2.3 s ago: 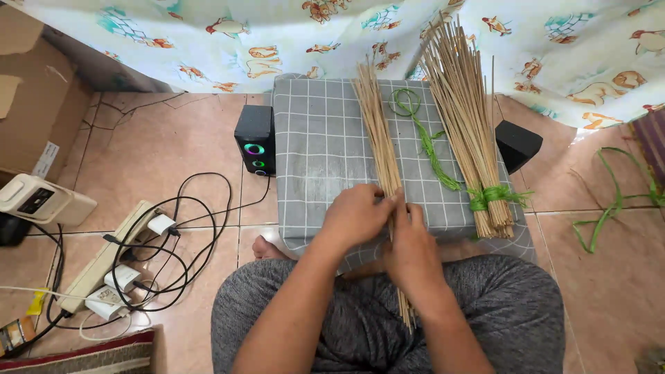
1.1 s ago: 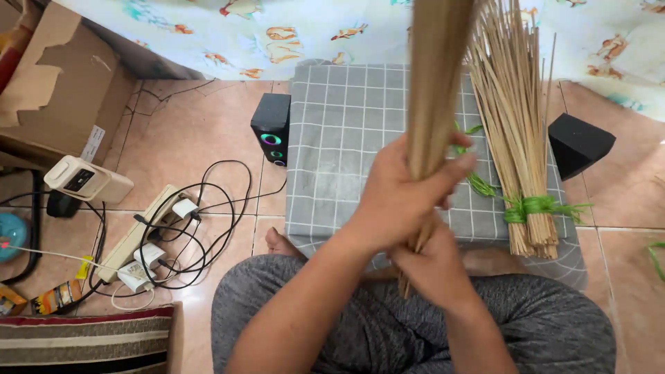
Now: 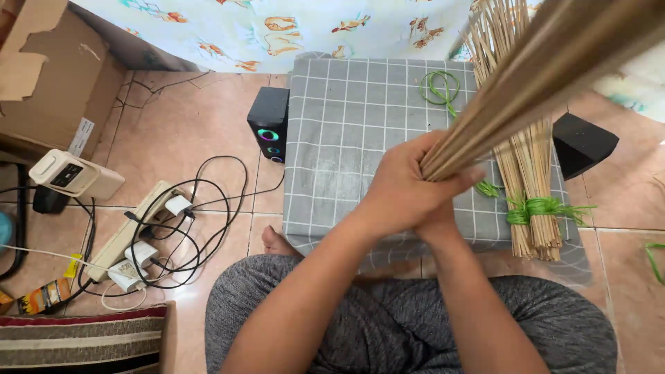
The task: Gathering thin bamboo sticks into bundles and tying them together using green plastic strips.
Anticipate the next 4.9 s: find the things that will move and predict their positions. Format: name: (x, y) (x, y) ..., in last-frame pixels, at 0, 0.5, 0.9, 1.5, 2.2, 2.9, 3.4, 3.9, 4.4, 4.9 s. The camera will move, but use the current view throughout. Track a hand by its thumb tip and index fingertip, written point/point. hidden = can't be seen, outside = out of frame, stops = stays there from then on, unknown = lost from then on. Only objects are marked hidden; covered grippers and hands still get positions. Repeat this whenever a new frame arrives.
bundle of thin bamboo sticks: (499, 104) (466, 81) (437, 90) (429, 86) (401, 87) (384, 98) (409, 93) (442, 89) stops
left hand: (474, 181)/(475, 147) (473, 163)/(466, 153) (464, 164)/(467, 130) (438, 146)/(442, 134) (430, 140)/(435, 127) (454, 161)/(462, 150) (459, 147)/(457, 132) (459, 145)/(443, 153) (460, 163)/(443, 157) (449, 168)/(436, 154)
right hand: (395, 201)/(401, 185) (398, 214)/(412, 177) (400, 222)/(419, 174) (363, 283)/(354, 241) (358, 264)/(370, 242) (388, 238)/(429, 185) (386, 231)/(418, 163) (373, 214)/(414, 155) (401, 220)/(409, 170) (380, 291)/(367, 239)

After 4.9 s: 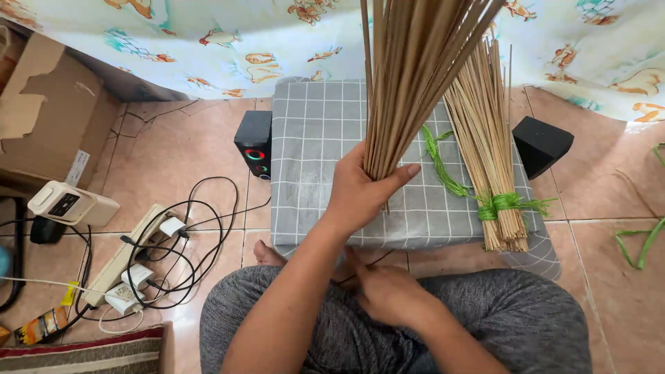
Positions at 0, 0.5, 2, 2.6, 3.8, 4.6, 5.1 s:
bundle of thin bamboo sticks: (400, 99) (388, 104) (400, 101) (382, 107) (442, 107) (425, 104) (331, 107)
left hand: (410, 171)/(398, 159) (413, 164)/(397, 137) (415, 164)/(409, 160) (430, 161)/(420, 161) (444, 169)/(428, 158) (441, 166)/(431, 168) (406, 163)/(414, 141)
right hand: (366, 296)/(352, 246) (358, 272)/(361, 266) (359, 276)/(362, 263) (370, 222)/(432, 153) (380, 218)/(399, 197) (373, 213)/(388, 201) (377, 208)/(385, 198)

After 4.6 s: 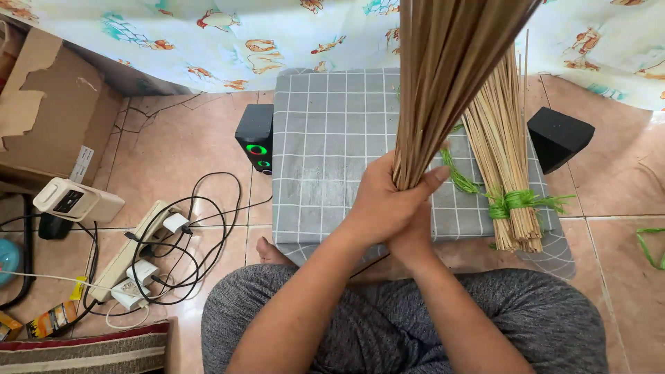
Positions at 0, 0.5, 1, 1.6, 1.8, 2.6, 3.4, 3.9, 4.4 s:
bundle of thin bamboo sticks: (434, 99) (336, 101) (245, 145) (195, 265) (181, 271) (288, 227) (265, 213) (276, 204) (300, 222)
green plastic strip: (449, 161) (449, 161) (449, 161) (449, 161) (449, 161) (383, 147) (473, 259) (415, 233) (455, 295)
left hand: (450, 164)/(440, 166) (413, 160)/(422, 138) (432, 234)/(458, 168) (372, 254)/(373, 197) (354, 230)/(357, 193) (380, 180)/(388, 164) (329, 189)/(333, 187) (345, 176)/(342, 178) (392, 206)/(380, 199)
right hand: (378, 211)/(394, 199) (382, 206)/(390, 196) (396, 219)/(404, 212) (401, 237)/(387, 211) (436, 195)/(425, 161) (413, 194)/(404, 195) unknown

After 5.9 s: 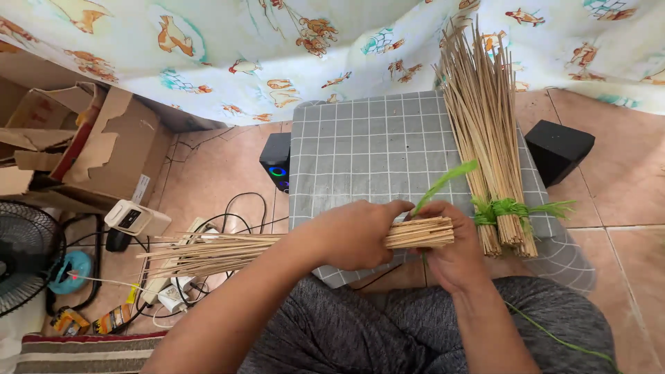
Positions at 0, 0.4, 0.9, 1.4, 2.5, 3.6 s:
bundle of thin bamboo sticks: (281, 249) (275, 252) (260, 226) (271, 242) (259, 235) (285, 269)
green plastic strip: (434, 191) (400, 188) (398, 218) (435, 261) (433, 289) (442, 295)
left hand: (388, 250)/(400, 211) (383, 248)/(396, 216) (363, 201)/(371, 191) (401, 261)/(394, 255) (396, 272)/(382, 271) (406, 286)/(392, 284)
right hand: (413, 231)/(421, 213) (408, 228)/(415, 183) (412, 249)/(403, 240) (441, 239)/(425, 228) (449, 279)/(434, 268) (442, 274)/(433, 268)

